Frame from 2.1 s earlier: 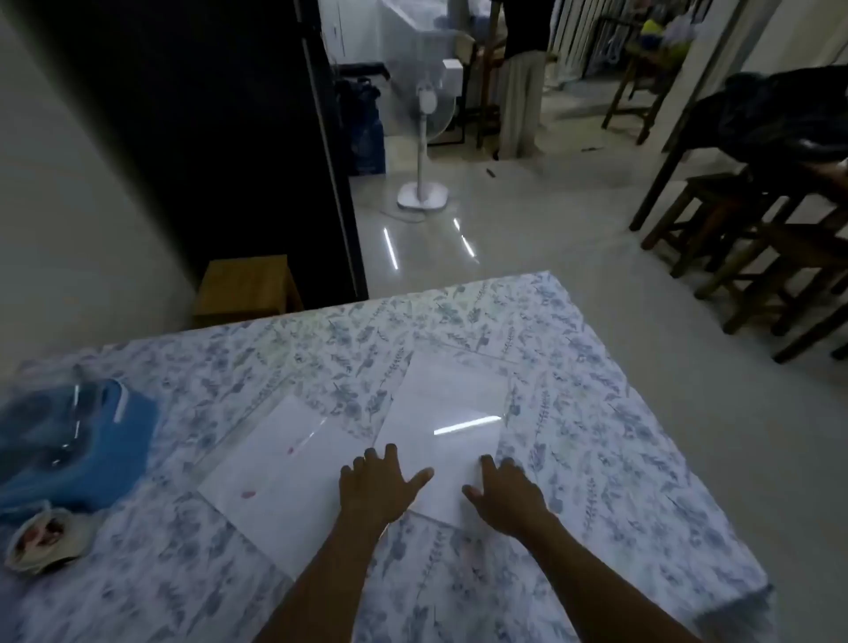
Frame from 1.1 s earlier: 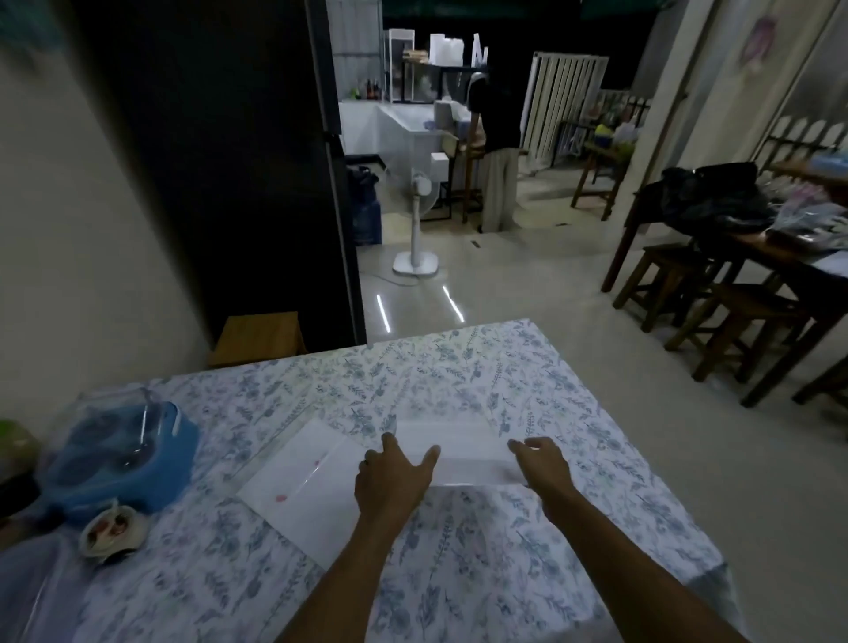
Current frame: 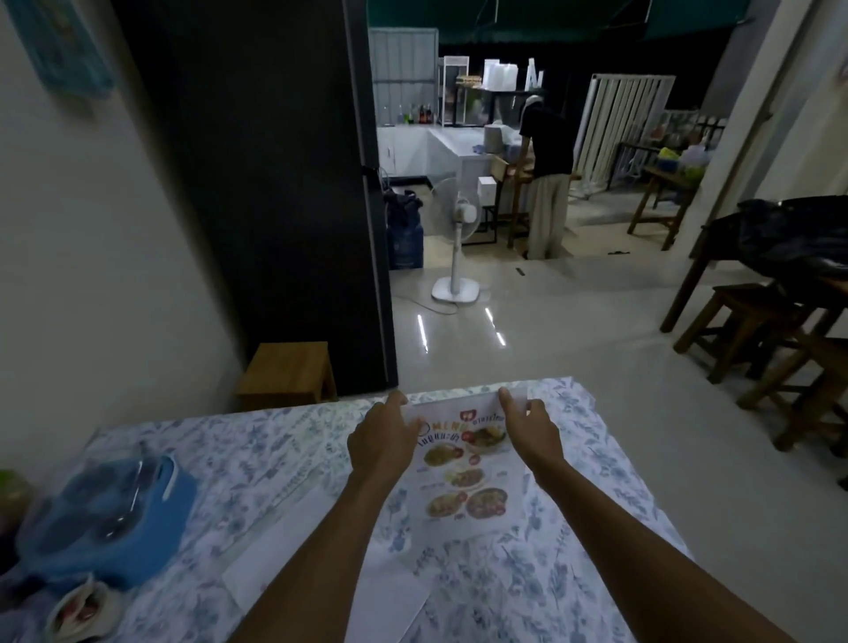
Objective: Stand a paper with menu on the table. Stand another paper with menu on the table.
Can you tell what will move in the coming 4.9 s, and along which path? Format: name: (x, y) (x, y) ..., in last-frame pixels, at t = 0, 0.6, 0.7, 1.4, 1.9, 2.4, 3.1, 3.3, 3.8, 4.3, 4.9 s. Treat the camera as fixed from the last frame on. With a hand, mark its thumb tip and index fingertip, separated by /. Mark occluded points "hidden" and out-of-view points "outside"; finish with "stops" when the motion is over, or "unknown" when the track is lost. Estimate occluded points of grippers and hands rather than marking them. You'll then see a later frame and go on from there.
Chinese food menu in clear stand: (294, 559) (294, 559) (294, 559) (294, 559) (315, 599) (280, 592) (254, 564) (253, 555) (265, 522) (275, 511) (240, 513)
left hand: (420, 413)/(404, 401) (380, 453)/(357, 438) (363, 476)/(340, 461) outside/(187, 642) outside (236, 624)/(218, 627) (170, 513)/(161, 537) (168, 497)/(160, 540) (180, 446)/(174, 462) (189, 440)/(177, 442) (283, 462)/(278, 451)
right hand: (505, 388)/(520, 405) (490, 431)/(530, 440) (471, 448)/(513, 456) (298, 621)/(333, 603) (387, 593)/(409, 575) (345, 586)/(368, 601) (327, 506)/(317, 553) (320, 485)/(315, 526) (297, 472)/(314, 477) (299, 484)/(318, 474) (357, 500)/(384, 481)

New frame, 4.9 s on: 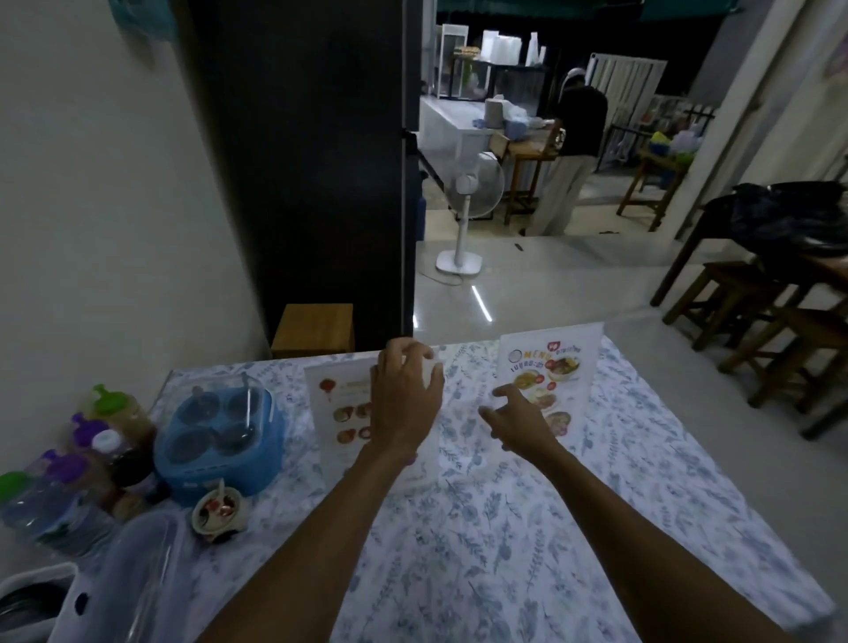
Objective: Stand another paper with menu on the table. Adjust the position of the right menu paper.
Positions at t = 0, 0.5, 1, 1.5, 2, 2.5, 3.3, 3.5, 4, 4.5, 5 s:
Thai food menu in clear stand: (546, 388) (546, 388) (546, 388) (546, 388) (542, 389) (588, 366) (602, 284) (595, 284) (582, 299) (580, 302) (587, 296)
left hand: (438, 365)/(430, 357) (546, 411)/(537, 395) (520, 448)/(514, 444) (525, 435)/(519, 433) (541, 421)/(493, 416) (558, 404)/(526, 389) (567, 314)/(556, 303) (562, 313)/(556, 303) (554, 327)/(546, 321) (553, 333)/(544, 327) (556, 330)/(537, 323)
right hand: (478, 406)/(493, 394) (587, 430)/(601, 422) (559, 460)/(566, 454) (549, 442)/(555, 439) (571, 435)/(581, 436) (602, 392)/(620, 384) (613, 304)/(632, 301) (607, 303)/(625, 300) (596, 321)/(612, 315) (596, 324)/(613, 323) (597, 324)/(613, 322)

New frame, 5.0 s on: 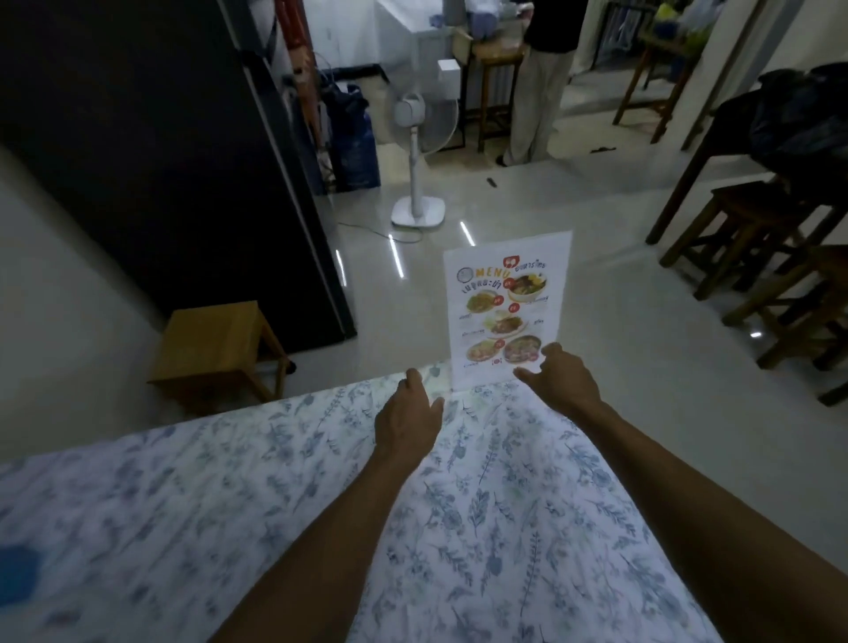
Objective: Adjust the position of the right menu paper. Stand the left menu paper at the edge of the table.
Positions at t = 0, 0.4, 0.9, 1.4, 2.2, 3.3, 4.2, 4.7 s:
Chinese food menu in clear stand: (60, 620) (60, 620) (60, 620) (60, 620) (35, 532) outside outside outside
left hand: (441, 393)/(417, 378) (374, 476)/(343, 450) outside outside outside outside outside outside
right hand: (514, 369)/(545, 355) (427, 426)/(464, 396) (247, 610)/(311, 532) outside/(183, 621) (105, 544)/(132, 506) outside outside outside

